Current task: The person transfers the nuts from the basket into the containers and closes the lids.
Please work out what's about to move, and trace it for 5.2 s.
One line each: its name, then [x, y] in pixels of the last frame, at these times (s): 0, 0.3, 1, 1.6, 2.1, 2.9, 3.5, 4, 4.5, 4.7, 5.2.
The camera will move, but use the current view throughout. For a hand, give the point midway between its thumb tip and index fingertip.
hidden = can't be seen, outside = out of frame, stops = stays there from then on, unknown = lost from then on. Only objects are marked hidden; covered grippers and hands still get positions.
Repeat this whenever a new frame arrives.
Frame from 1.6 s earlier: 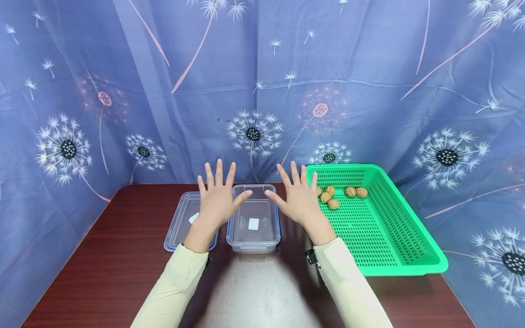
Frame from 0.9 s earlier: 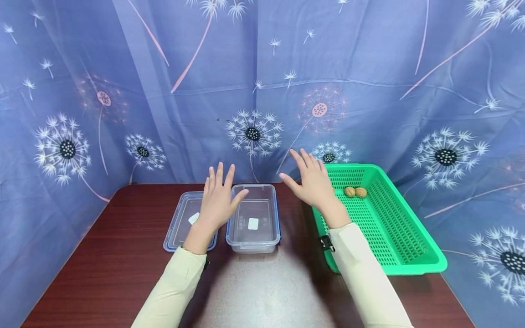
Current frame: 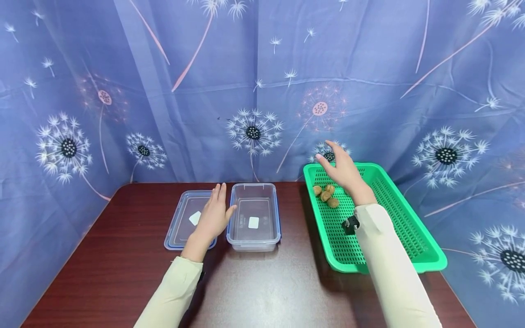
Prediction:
brown walnut: [360, 191] [360, 191] [360, 191] [360, 191] [360, 191] [356, 192] [360, 186] [356, 177] [347, 164] [341, 162] [322, 152]
left hand: [232, 194] [232, 198] [232, 204] [233, 208] stops
right hand: [324, 148] [339, 147] [363, 161] [367, 176] [365, 183] [361, 190] [365, 185] [362, 175] [352, 164] [347, 160] [328, 152]

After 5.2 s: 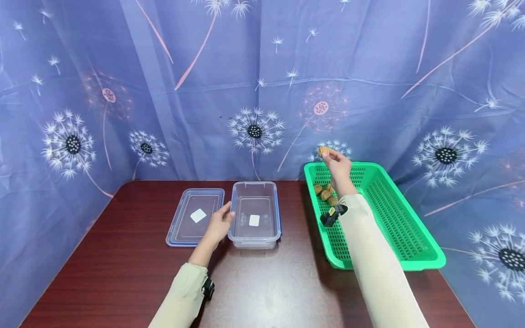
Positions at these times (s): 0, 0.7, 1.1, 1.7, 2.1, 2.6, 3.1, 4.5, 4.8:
brown walnut: [323, 151] [293, 152] [275, 160] [253, 200] [247, 212] [241, 224] [240, 235] stops
right hand: [328, 151] [297, 151] [279, 160] [257, 200] [250, 213] [245, 225] [243, 229] [256, 192] [269, 179]

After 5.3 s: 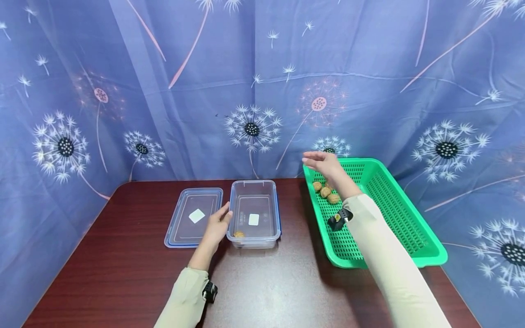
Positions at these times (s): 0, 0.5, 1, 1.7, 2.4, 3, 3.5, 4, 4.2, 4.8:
brown walnut: [333, 198] [333, 198] [333, 198] [333, 198] [331, 198] [330, 191] [326, 181] [321, 171] [318, 167] [301, 158]
right hand: [306, 157] [331, 164] [340, 181] [338, 194] [336, 196] [336, 188] [331, 178] [326, 169] [323, 164] [307, 156]

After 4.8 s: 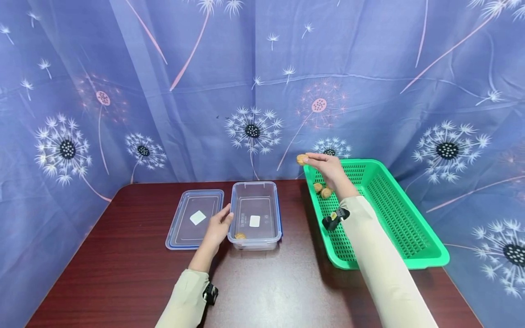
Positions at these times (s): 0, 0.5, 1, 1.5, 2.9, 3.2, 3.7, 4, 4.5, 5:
brown walnut: [302, 159] [284, 160] [267, 174] [256, 191] [241, 224] [244, 228] [244, 223] stops
right hand: [308, 157] [290, 157] [272, 170] [260, 188] [245, 221] [245, 221] [248, 210] [250, 198] [260, 174] [285, 156]

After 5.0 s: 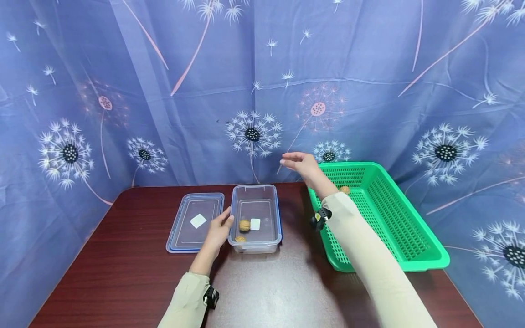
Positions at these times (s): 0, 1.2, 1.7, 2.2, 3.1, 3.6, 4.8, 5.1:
brown walnut: [326, 196] [326, 196] [326, 196] [323, 197] [321, 199] [321, 198] [320, 184] [319, 180]
right hand: [285, 159] [331, 173] [331, 184] [328, 189] [326, 197] [327, 196] [326, 184] [324, 178]

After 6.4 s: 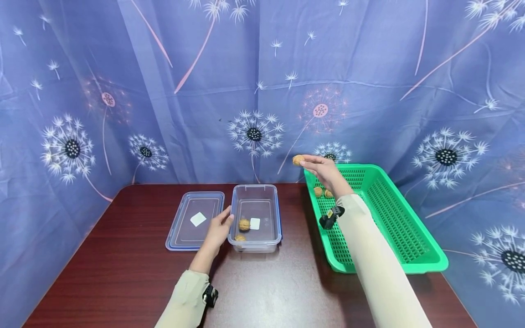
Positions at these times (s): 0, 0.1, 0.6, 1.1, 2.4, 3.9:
brown walnut: [299, 160] [294, 161] [275, 167] [260, 177] [241, 208] [246, 214]
right hand: [304, 160] [301, 161] [281, 165] [266, 176] [245, 206] [257, 182]

